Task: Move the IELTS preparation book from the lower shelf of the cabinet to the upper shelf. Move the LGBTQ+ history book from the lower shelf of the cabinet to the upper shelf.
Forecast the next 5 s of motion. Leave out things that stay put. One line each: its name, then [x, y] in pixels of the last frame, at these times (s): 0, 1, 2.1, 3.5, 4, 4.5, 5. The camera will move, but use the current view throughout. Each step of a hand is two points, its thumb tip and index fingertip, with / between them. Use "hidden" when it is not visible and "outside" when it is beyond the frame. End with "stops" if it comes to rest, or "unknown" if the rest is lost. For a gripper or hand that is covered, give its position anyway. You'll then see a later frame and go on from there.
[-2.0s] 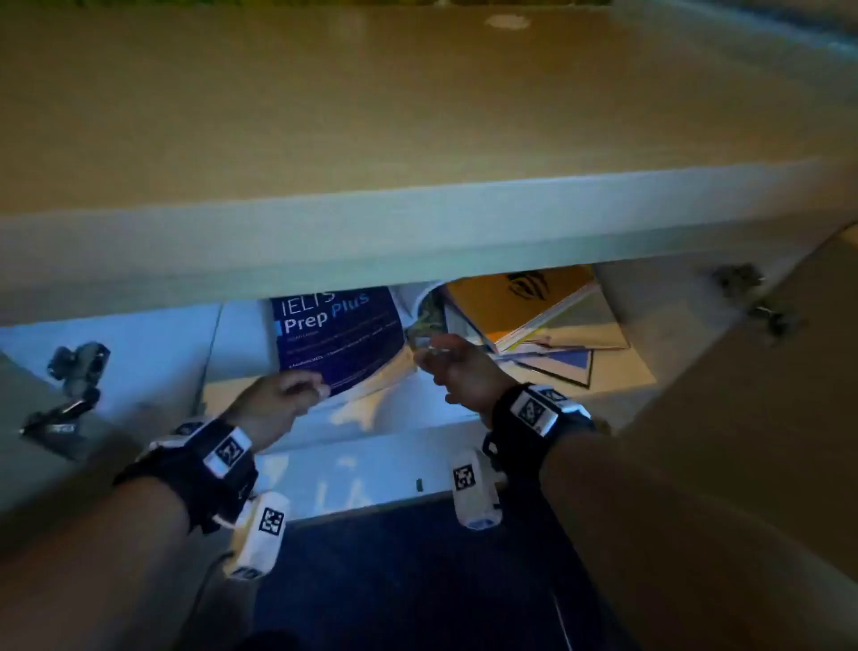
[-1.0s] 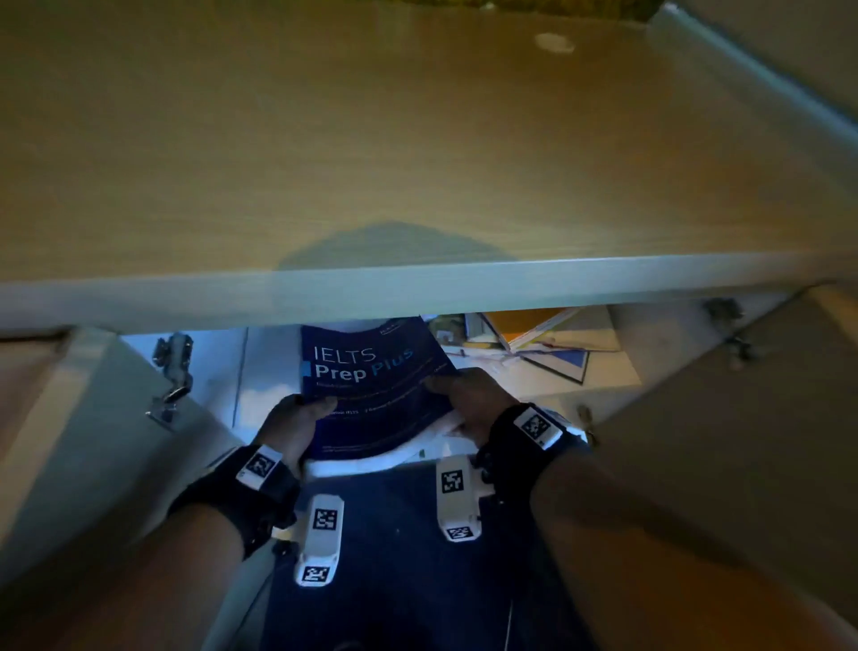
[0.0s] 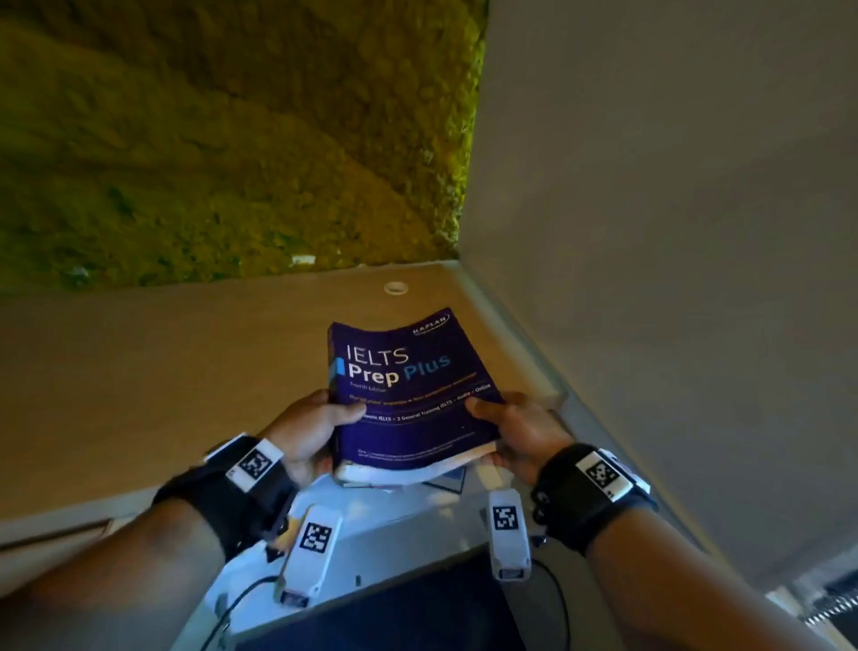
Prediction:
purple IELTS Prep Plus book: [409, 395] [454, 337] [461, 348] stops
rainbow LGBTQ+ History book: [403, 455] [403, 455] [403, 455] [385, 445] [388, 451] [393, 452] [404, 460]
purple and white Kaplan book: hidden hidden [343, 449] [307, 436] [290, 463] [269, 467] [269, 467]
left hand: [368, 414]/[380, 408] [460, 392]/[451, 355] [378, 480]/[374, 480] [295, 435]/[296, 447] [304, 481]/[302, 497] [346, 447]/[355, 448] [385, 476]/[388, 454]
right hand: [469, 405]/[461, 404] [459, 390]/[458, 358] [431, 471]/[444, 465] [412, 442]/[423, 436] [431, 431]/[435, 428] [444, 425]/[439, 424] [444, 435]/[429, 437]

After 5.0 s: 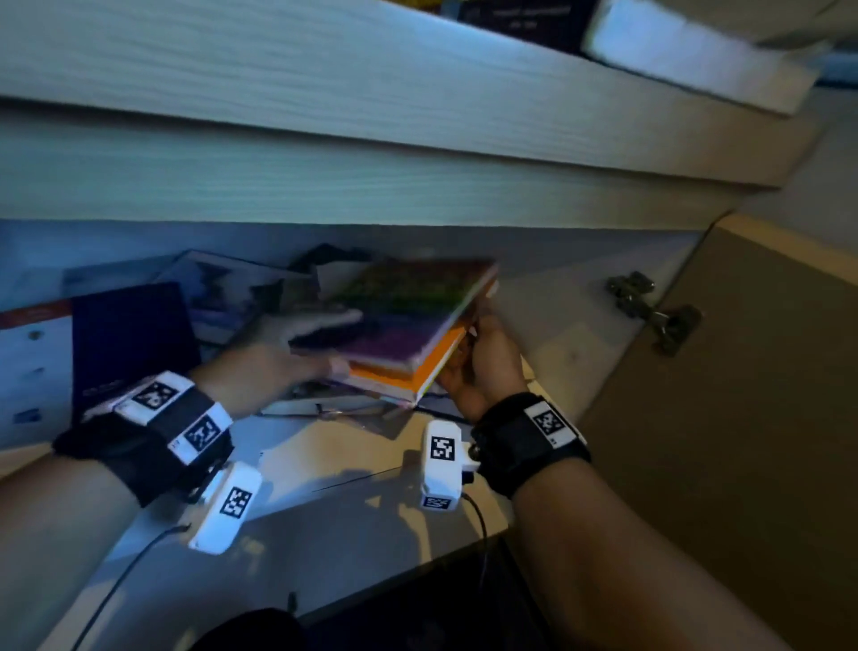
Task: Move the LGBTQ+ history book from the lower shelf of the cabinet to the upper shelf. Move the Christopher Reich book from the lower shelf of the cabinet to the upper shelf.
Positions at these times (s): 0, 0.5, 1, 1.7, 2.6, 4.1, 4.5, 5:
rainbow LGBTQ+ History book: [402, 319] [294, 314] [100, 365] [117, 436] hidden outside stops
purple and white Kaplan book: [87, 356] [87, 356] [87, 356] [91, 458] hidden outside stops
blue Christopher Reich book: [447, 336] [447, 336] [447, 336] [447, 336] [447, 336] [447, 336] [447, 336] [415, 328]
left hand: [351, 370]/[360, 324] [225, 324]/[226, 310] [64, 384]/[41, 390] [32, 442]/[28, 454] unknown
right hand: [476, 302]/[442, 312] [347, 294]/[340, 290] [132, 364]/[165, 357] [148, 441]/[177, 407] unknown

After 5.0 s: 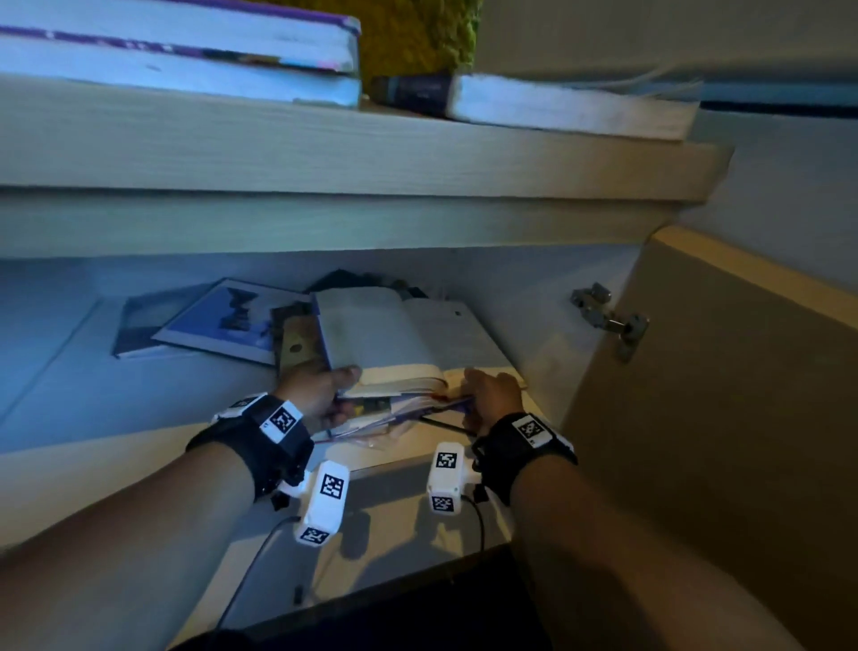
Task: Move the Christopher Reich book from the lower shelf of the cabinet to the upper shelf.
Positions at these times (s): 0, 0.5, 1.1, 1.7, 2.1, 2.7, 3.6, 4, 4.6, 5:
blue Christopher Reich book: [406, 342] [430, 328] [421, 305] [311, 369] [244, 400] outside hidden outside outside outside
yellow-green illustrated paperback: [303, 349] [303, 349] [330, 371] [311, 441] [253, 493] hidden hidden hidden hidden hidden
purple book with unicorn emblem: [395, 416] [395, 416] [395, 416] [430, 368] [389, 387] [347, 449] outside outside [19, 72] outside
left hand: [359, 373]/[356, 374] [417, 323]/[412, 342] [299, 353]/[292, 371] [293, 380]/[300, 387] [250, 413]/[259, 411] unknown
right hand: [462, 371]/[475, 379] [466, 363]/[463, 361] [449, 332]/[458, 332] [340, 368]/[359, 389] [302, 404]/[313, 416] [314, 405]/[403, 473] unknown

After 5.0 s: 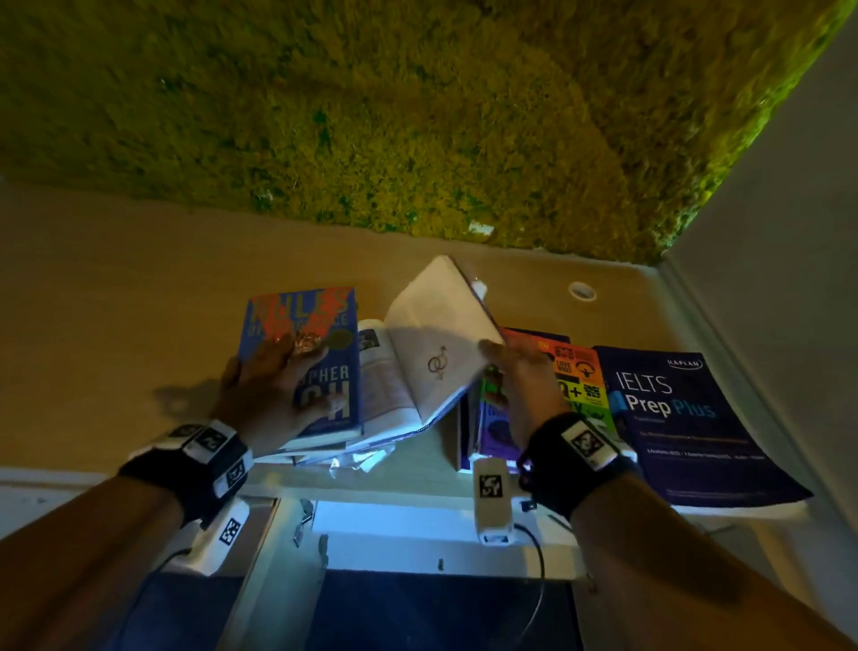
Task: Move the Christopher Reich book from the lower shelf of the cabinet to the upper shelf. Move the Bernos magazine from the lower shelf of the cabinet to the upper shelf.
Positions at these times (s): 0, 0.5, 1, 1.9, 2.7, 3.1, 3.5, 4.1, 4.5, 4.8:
blue Christopher Reich book: [300, 365] [266, 353] [297, 355] [264, 353] hidden hidden hidden hidden hidden hidden
purple book with unicorn emblem: [426, 352] [354, 356] [404, 342] [341, 345] hidden hidden hidden hidden hidden hidden
Bernos magazine: [526, 487] [526, 487] [526, 487] [526, 487] [526, 487] [526, 487] [517, 506] [515, 513] [510, 521] [532, 488]
thin blue book with white border: [575, 522] [575, 522] [575, 522] [575, 522] [575, 522] [554, 489] [552, 505] [545, 508] stops
pale green booklet with black spine: [567, 515] [567, 515] [567, 515] [567, 515] [567, 515] [567, 515] [567, 515] [567, 515] [567, 515] [601, 523]
left hand: [341, 398]/[325, 347] [313, 393]/[300, 346] [332, 387]/[322, 338] [321, 377]/[310, 354] [481, 550]/[473, 535] [492, 477]/[483, 448] [483, 515]/[482, 485] [470, 500]/[459, 507] [489, 487]/[479, 466] [505, 454]/[500, 444]
right hand: [479, 353]/[488, 356] [373, 366]/[380, 399] [445, 326]/[445, 339] [436, 431]/[434, 435] [540, 568]/[555, 544] [560, 516]/[584, 502] [554, 516]/[564, 535] [535, 492]/[549, 473] [547, 487]/[557, 472] [566, 473]/[563, 484]

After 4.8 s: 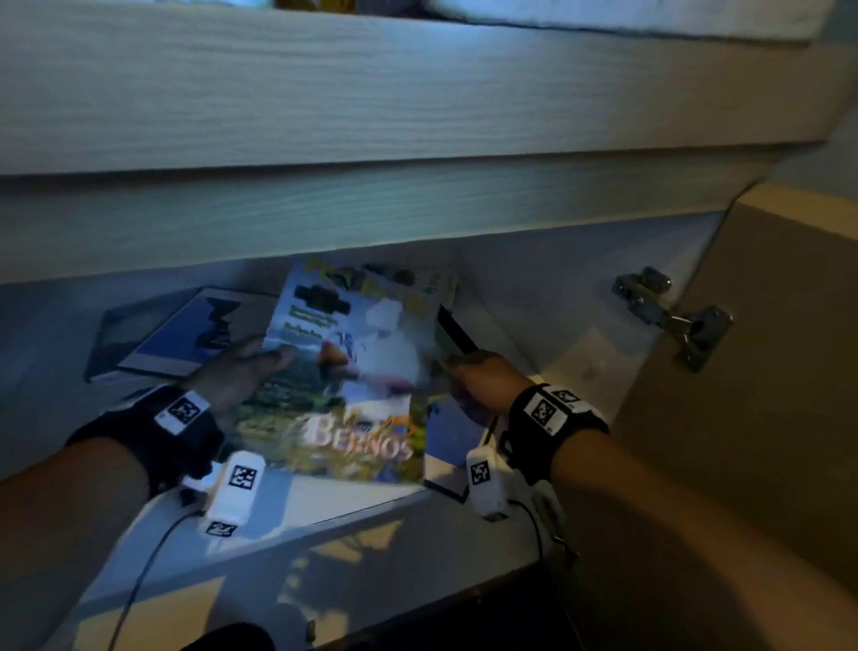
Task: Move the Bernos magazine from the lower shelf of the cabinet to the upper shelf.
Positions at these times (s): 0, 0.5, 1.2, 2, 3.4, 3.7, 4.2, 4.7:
Bernos magazine: [346, 373] [399, 363] [397, 415] [424, 395] [201, 528] [187, 512] hidden hidden
thin blue book with white border: [449, 443] [414, 453] [386, 477] [360, 406] [226, 616] [216, 605] hidden hidden
thin blue book with white border and figure picture: [208, 333] [208, 333] [208, 333] [222, 361] [217, 635] [209, 624] hidden hidden
pale green booklet with black spine: [453, 338] [446, 318] hidden hidden hidden hidden hidden hidden
left hand: [306, 349]/[304, 344] [388, 351]/[390, 354] [373, 424]/[374, 419] [291, 438]/[259, 405] [129, 554]/[117, 520] [142, 512]/[110, 537] unknown
right hand: [434, 356]/[442, 382] [442, 356]/[478, 347] [436, 406]/[474, 395] [480, 389]/[472, 392] [278, 494]/[333, 474] [271, 476]/[322, 479] unknown

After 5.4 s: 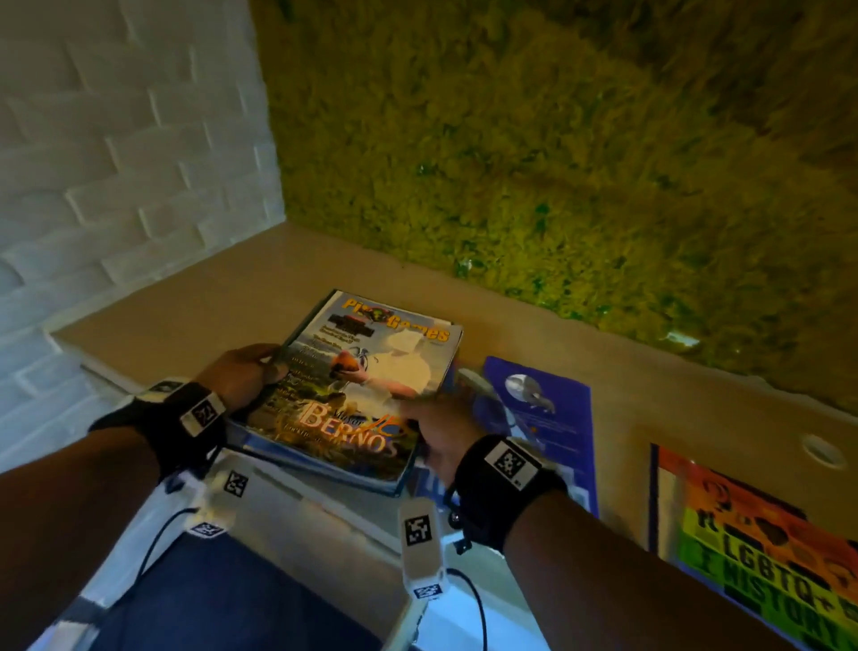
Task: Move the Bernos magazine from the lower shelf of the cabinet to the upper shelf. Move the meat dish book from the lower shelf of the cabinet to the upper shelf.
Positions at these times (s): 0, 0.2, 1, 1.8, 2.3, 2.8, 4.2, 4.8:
Bernos magazine: [355, 383] [339, 387] [382, 460] hidden hidden hidden hidden hidden
thin blue book with white border: [319, 459] [307, 450] [327, 524] hidden hidden hidden hidden hidden
thin blue book with white border and figure picture: [316, 467] [305, 457] [327, 531] hidden hidden hidden hidden hidden
dark green folder: [656, 560] [656, 560] [656, 560] [656, 560] [647, 602] [612, 625] [560, 603] [573, 639]
Meat Dishes book: [752, 619] [752, 619] [752, 619] [752, 619] [752, 619] [745, 600] outside outside
red notebook: [736, 635] [736, 635] [736, 635] [736, 635] [736, 635] [699, 587] outside outside
left hand: [284, 364]/[291, 350] [280, 383]/[283, 366] outside [635, 644]/[633, 598] outside outside/[593, 597] [572, 637]/[531, 572] outside
right hand: [393, 415]/[392, 412] [365, 396]/[365, 398] outside outside/[715, 644] [680, 650]/[675, 631] [706, 602]/[729, 571] outside/[666, 635] outside

